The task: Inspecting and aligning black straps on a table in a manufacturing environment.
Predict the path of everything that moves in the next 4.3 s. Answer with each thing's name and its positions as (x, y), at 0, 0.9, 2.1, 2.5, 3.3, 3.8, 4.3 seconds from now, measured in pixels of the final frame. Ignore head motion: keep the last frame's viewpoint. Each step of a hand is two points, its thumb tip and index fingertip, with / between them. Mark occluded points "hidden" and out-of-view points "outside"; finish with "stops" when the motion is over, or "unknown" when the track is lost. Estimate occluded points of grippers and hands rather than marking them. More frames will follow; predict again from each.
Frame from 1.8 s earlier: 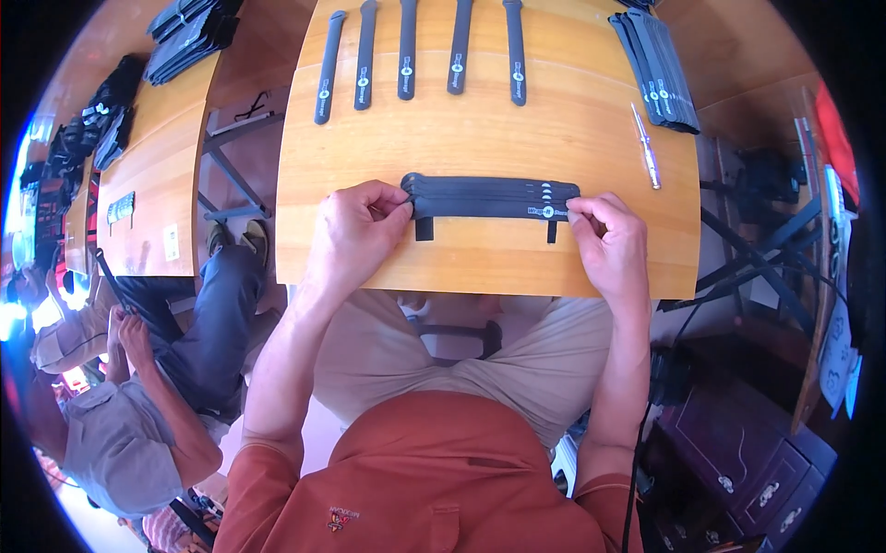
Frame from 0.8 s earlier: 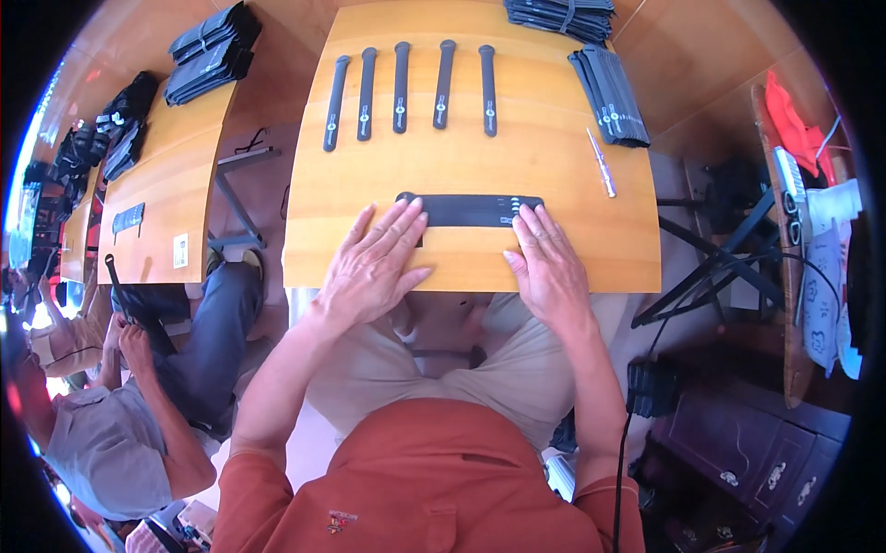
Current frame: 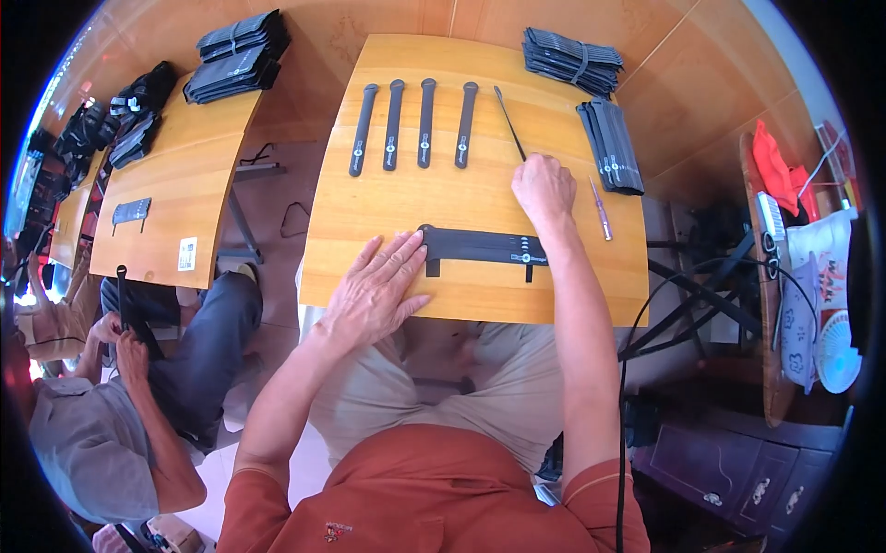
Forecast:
black strap with white logo: (512, 129) (473, 289) (483, 259) stops
left hand: (427, 298)/(419, 248) (387, 261)/(393, 261) (417, 256)/(416, 262) stops
right hand: (524, 166)/(531, 173) (536, 310)/(537, 294) (544, 266)/(544, 259) stops

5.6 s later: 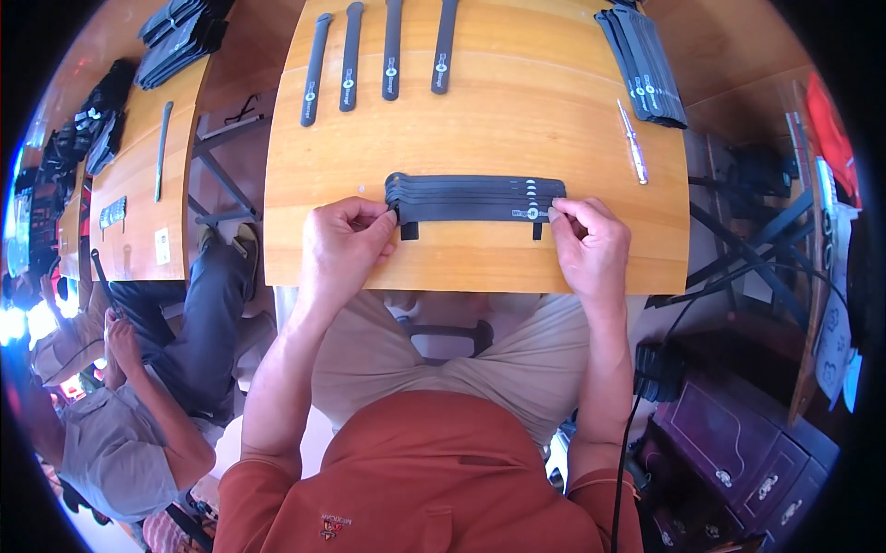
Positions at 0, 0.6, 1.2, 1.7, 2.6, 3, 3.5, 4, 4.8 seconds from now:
black strap with white logo: (444, 44) (444, 44) (444, 44) (444, 44) (479, 34) (521, 62) (419, 299) (454, 260) (468, 222)
left hand: (391, 213)/(391, 221) (389, 213)/(377, 208) (456, 255)/(446, 201) (423, 263)/(410, 201) (425, 267)/(410, 205) (424, 261)/(405, 201) (389, 222)/(389, 168) (371, 225)/(368, 210) (390, 221)/(392, 219)
right hand: (557, 213)/(559, 206) (558, 207)/(560, 201) (554, 211)/(554, 201) (530, 242)/(548, 204) (494, 81)/(504, 86) (548, 112)/(555, 114) (493, 303)/(493, 288) (538, 266)/(532, 255) (562, 222)/(560, 218)

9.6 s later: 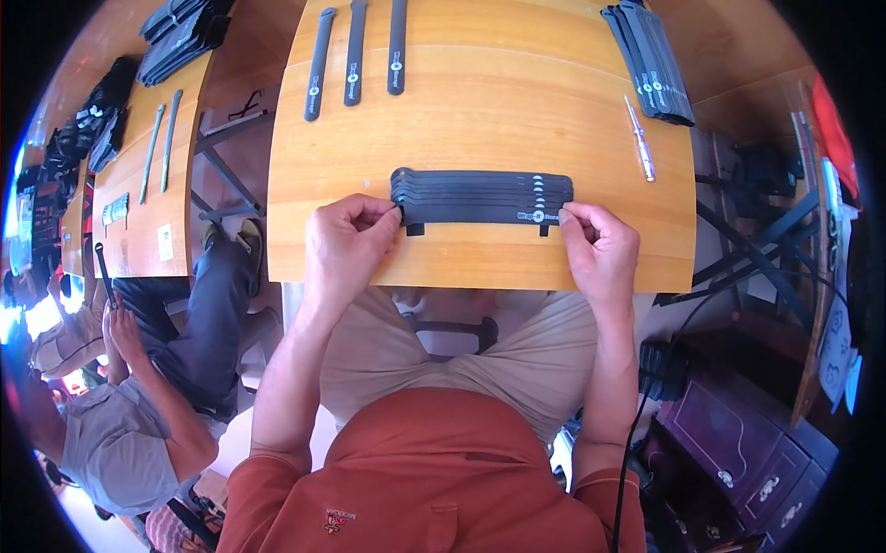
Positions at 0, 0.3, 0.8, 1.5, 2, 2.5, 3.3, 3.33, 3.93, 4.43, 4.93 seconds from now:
black strap with white logo: (397, 44) (397, 44) (397, 44) (397, 44) (397, 44) (397, 44) (397, 44) (388, 36) (513, 67) (415, 346) (450, 295)
left hand: (393, 213)/(392, 216) (393, 210)/(392, 214) (396, 210)/(392, 211) (394, 206)/(386, 201) (396, 215)/(406, 194) (443, 268)/(436, 204) (419, 275)/(407, 216) (420, 277)/(408, 217) (411, 271)/(392, 214) (388, 261)/(386, 210) (377, 248)/(370, 249)
right hand: (565, 215)/(566, 209) (564, 214)/(567, 209) (566, 211)/(569, 207) (564, 207)/(568, 201) (563, 209)/(567, 202) (484, 249)/(502, 200) (404, 95)/(415, 87) (407, 90)/(419, 84) (570, 110)/(569, 107) (539, 343)/(538, 337) (553, 287)/(557, 280)

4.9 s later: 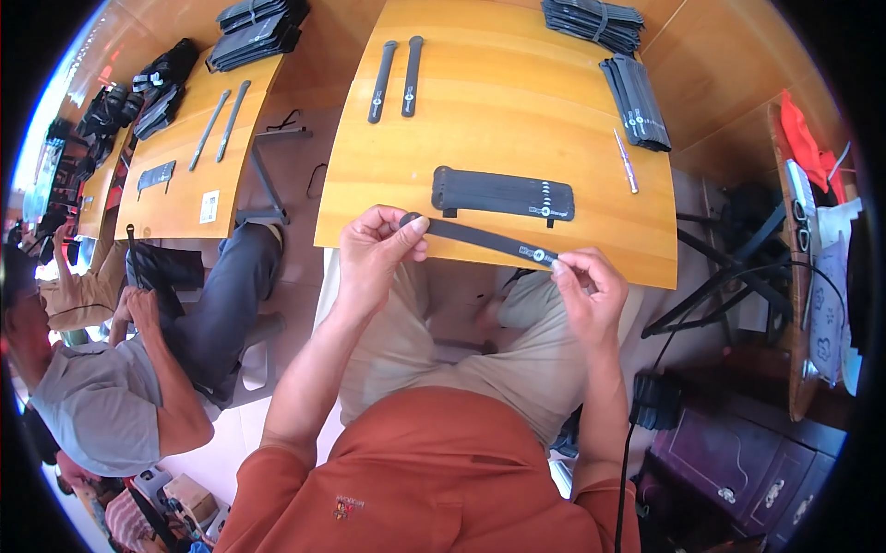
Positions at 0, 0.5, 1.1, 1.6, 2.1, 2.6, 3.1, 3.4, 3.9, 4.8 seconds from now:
black strap with white logo: (485, 239) (500, 213) stops
left hand: (419, 221)/(413, 222) (432, 207)/(431, 216) (430, 210)/(428, 217) (431, 212)/(426, 220) stops
right hand: (558, 266)/(561, 261) (566, 229)/(569, 226) (565, 225)/(569, 220) stops

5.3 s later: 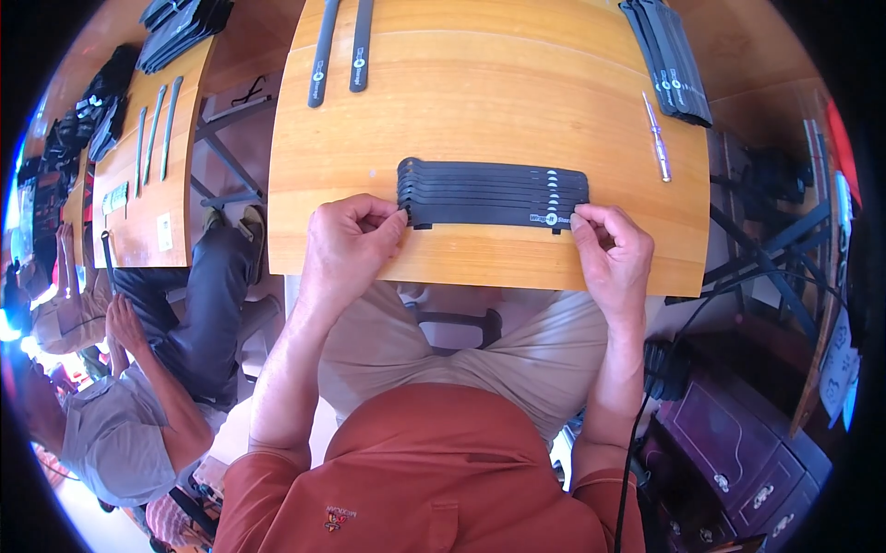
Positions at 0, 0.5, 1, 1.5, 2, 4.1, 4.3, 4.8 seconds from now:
black strap with white logo: (323, 50) (323, 50) (323, 50) (323, 50) (323, 50) (323, 270) (349, 310) (450, 263)
left hand: (400, 213)/(397, 222) (399, 216)/(397, 222) (399, 212)/(397, 219) (400, 205)/(396, 211) (402, 220)/(393, 200) (371, 366)/(353, 319) (348, 356)/(343, 307) (369, 288)/(371, 274)
right hand: (577, 219)/(581, 213) (576, 219)/(579, 214) (577, 219)/(579, 213) (576, 212)/(575, 206) (575, 209)/(578, 202) (353, 379)/(352, 361) (396, 381)/(392, 366) (517, 302)/(513, 291)

